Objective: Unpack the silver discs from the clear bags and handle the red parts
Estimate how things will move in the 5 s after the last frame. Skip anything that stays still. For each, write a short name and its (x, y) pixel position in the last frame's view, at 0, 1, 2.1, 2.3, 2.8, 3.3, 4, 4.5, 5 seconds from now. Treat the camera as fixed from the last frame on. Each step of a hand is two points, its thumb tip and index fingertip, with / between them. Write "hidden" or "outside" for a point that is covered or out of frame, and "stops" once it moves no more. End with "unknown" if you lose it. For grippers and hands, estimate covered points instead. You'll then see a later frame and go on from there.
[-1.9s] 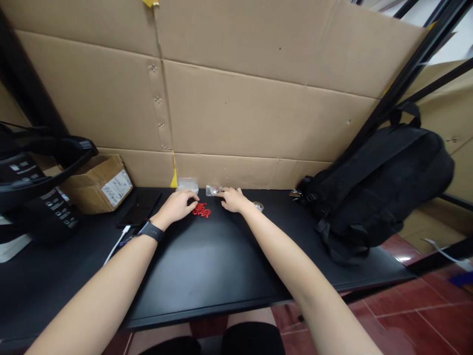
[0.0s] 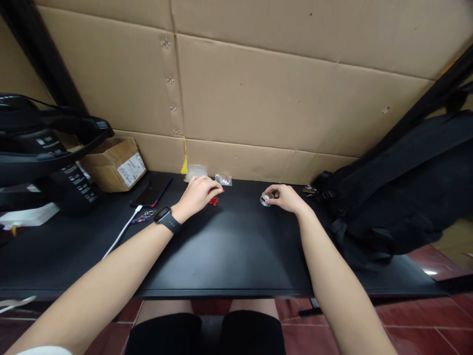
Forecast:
silver disc: (266, 198) (231, 193) (230, 199) (234, 208) (233, 213) stops
silver disc: hidden hidden (272, 199) (272, 199) (272, 199) (268, 199) (243, 185) (233, 188) (233, 189)
small red part: (222, 190) (228, 194) hidden hidden (233, 210) stops
small red part: hidden hidden hidden hidden hidden (219, 204) (225, 190) (228, 192) (229, 192)
left hand: (221, 190)/(221, 192) (235, 194)/(236, 199) (229, 192)/(233, 192) (236, 205)/(239, 206) (214, 201)/(215, 196) (217, 202)/(215, 204) (225, 192)/(226, 191) (231, 193)/(233, 194) (231, 192)/(231, 195)
right hand: (267, 202)/(264, 196) (231, 205)/(235, 186) (235, 200)/(235, 205) (236, 201)/(236, 207) (257, 203)/(254, 193) (266, 202)/(262, 197) (244, 194)/(242, 184) (232, 202)/(233, 188) (231, 202)/(236, 186)

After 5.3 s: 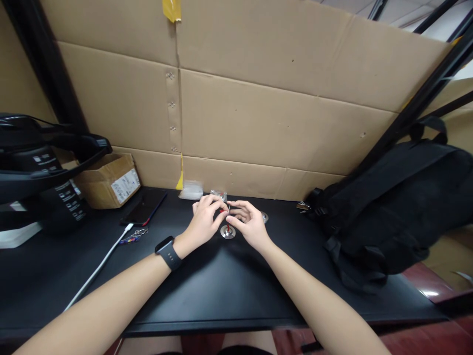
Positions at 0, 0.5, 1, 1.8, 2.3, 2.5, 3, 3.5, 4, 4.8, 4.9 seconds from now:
silver disc: (228, 232) (228, 232) (228, 232) (229, 223) (229, 216) (227, 213) (232, 213) (238, 210) (255, 200) (247, 215) (249, 219)
silver disc: (228, 209) (227, 212) (229, 220) (223, 215) (231, 218) (229, 216) (235, 215) (241, 212) (261, 201) (253, 217) (253, 221)
small clear plastic bag: hidden hidden hidden hidden hidden hidden hidden hidden (235, 209) (237, 220) (234, 220)
small red part: (229, 229) (229, 229) (231, 226) (233, 221) (233, 217) (232, 215) (237, 214) (242, 211) (256, 204) (251, 218) (252, 223)
small red part: (225, 210) (223, 211) (230, 217) (219, 211) (224, 212) (222, 211) (227, 213) (232, 210) (251, 198) hidden hidden
left hand: (226, 212)/(227, 213) (225, 214)/(226, 214) (231, 221)/(230, 219) (220, 213)/(217, 217) (225, 214)/(224, 216) (223, 212)/(223, 214) (209, 204)/(209, 205) (184, 199)/(190, 194) (228, 218)/(231, 217) (235, 245)/(239, 234) (233, 246)/(240, 234)
right hand: (228, 219)/(232, 206) (230, 214)/(230, 219) (232, 215)/(233, 219) (230, 221)/(230, 223) (231, 217)/(232, 210) (226, 225)/(227, 207) (229, 223)/(231, 208) (235, 218)/(237, 205) (247, 205)/(251, 196) (244, 225)/(242, 211) (247, 235)/(244, 221)

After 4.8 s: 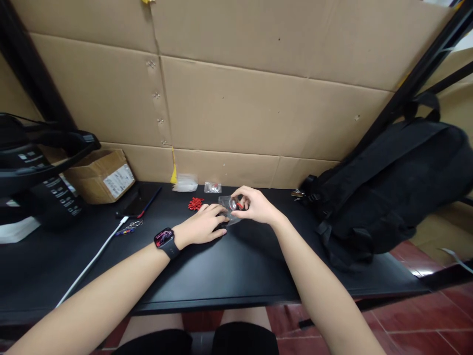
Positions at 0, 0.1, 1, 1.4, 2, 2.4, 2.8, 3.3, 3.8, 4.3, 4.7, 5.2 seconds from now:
silver disc: (236, 203) (240, 208) (231, 211) (228, 206) (226, 205) (228, 208) (229, 206) (221, 208) (222, 208) (221, 202) (226, 205) (224, 207)
silver disc: (234, 203) (238, 208) (230, 211) (227, 206) (225, 205) (228, 208) (228, 206) (221, 208) (221, 208) (220, 202) (225, 205) (223, 207)
small clear plastic bag: (228, 209) (226, 209) (223, 206) (221, 203) (223, 203) (226, 209) (227, 209) (222, 215) (221, 208) (221, 202) (225, 205) (224, 207)
left hand: (227, 232)/(231, 222) (225, 233)/(232, 222) (228, 230)/(234, 224) (231, 233)/(233, 220) (229, 232)/(231, 217) (223, 238)/(231, 223) (222, 238)/(232, 224) (208, 222)/(220, 210) (211, 210)/(212, 213) (206, 207)/(211, 201) (217, 217)/(229, 211) (216, 217)/(225, 203)
right hand: (234, 213)/(232, 200) (238, 222)/(235, 210) (234, 217)/(232, 211) (230, 211)/(227, 201) (230, 209)/(226, 202) (231, 214)/(227, 207) (230, 210)/(230, 204) (233, 205)/(230, 205) (232, 211)/(231, 213) (231, 204)/(233, 210) (235, 204)/(235, 207) (230, 212)/(224, 204)

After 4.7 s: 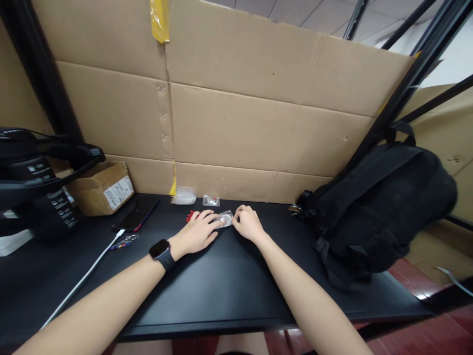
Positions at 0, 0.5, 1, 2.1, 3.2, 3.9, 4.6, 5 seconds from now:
silver disc: (225, 219) (222, 221) (221, 221) (222, 224) (221, 223) (220, 225) (217, 221) (225, 209)
silver disc: (224, 219) (222, 221) (220, 221) (221, 224) (221, 224) (219, 225) (217, 221) (224, 209)
small clear plastic bag: (224, 219) (222, 221) (221, 222) (222, 224) (222, 224) (221, 225) (218, 221) (227, 209)
left hand: (215, 232)/(228, 225) (214, 231)/(224, 217) (211, 224)/(217, 212) (213, 226)/(213, 231) (209, 226)/(217, 229) (210, 223)/(215, 222) (211, 228)/(218, 214) (203, 218)/(209, 212)
right hand: (234, 219)/(234, 221) (228, 226)/(223, 218) (227, 227)/(223, 216) (232, 228)/(228, 214) (234, 227)/(227, 219) (227, 232)/(222, 224) (224, 228)/(217, 224) (224, 220)/(225, 213)

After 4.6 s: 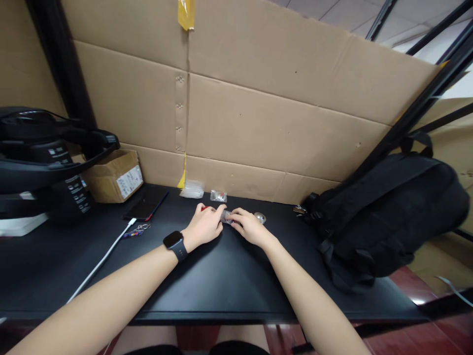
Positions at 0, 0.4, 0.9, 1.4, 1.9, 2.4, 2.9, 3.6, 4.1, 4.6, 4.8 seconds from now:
silver disc: (227, 216) (233, 205) (233, 201) stops
silver disc: (226, 216) (232, 205) (232, 201) stops
small clear plastic bag: (227, 216) (234, 205) (233, 201) stops
silver disc: (259, 218) (259, 218) (259, 218) (259, 218) (259, 217) (259, 216) (253, 206) (228, 212) (229, 209) (230, 214) (230, 215)
small red part: hidden hidden hidden hidden (211, 219) (220, 227) hidden hidden (227, 210) (228, 216) (228, 216)
left hand: (220, 223)/(227, 210) (213, 212)/(219, 207) (201, 202)/(204, 203) (212, 215)/(212, 217) (212, 217)/(211, 221) (219, 224)/(216, 229) (222, 216)/(223, 220) (228, 212)/(229, 214) stops
right hand: (232, 224)/(226, 220) (232, 216)/(233, 209) (231, 214)/(228, 207) (229, 213)/(229, 203) (246, 211)/(244, 202) (259, 223)/(257, 213) (252, 213)/(252, 206) (228, 222)/(230, 209) (227, 221)/(230, 209) (231, 215)/(229, 217) (232, 216)/(229, 219)

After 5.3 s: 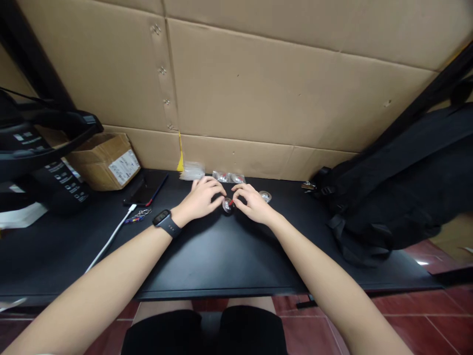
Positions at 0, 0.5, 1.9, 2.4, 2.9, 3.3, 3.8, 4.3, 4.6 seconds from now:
silver disc: (265, 196) hidden (265, 195) (262, 191) (229, 195) (231, 193) (230, 190) (232, 194) (231, 197)
small red part: hidden hidden (218, 194) (219, 196) (221, 194) (224, 192) (227, 189) (230, 193) hidden
left hand: (222, 197)/(225, 196) (211, 198)/(212, 197) (215, 196)/(220, 193) (218, 197)/(221, 193) (231, 194)/(226, 178) (232, 194)/(227, 178) (228, 193)/(228, 179) (230, 193)/(226, 180) (231, 195)/(231, 183)
right hand: (234, 200)/(235, 203) (253, 197)/(252, 192) (263, 200)/(263, 193) (260, 198)/(261, 190) (229, 205)/(229, 193) (229, 204)/(232, 191) (230, 198)/(237, 194) (234, 195)/(231, 198) (233, 200)/(232, 203)

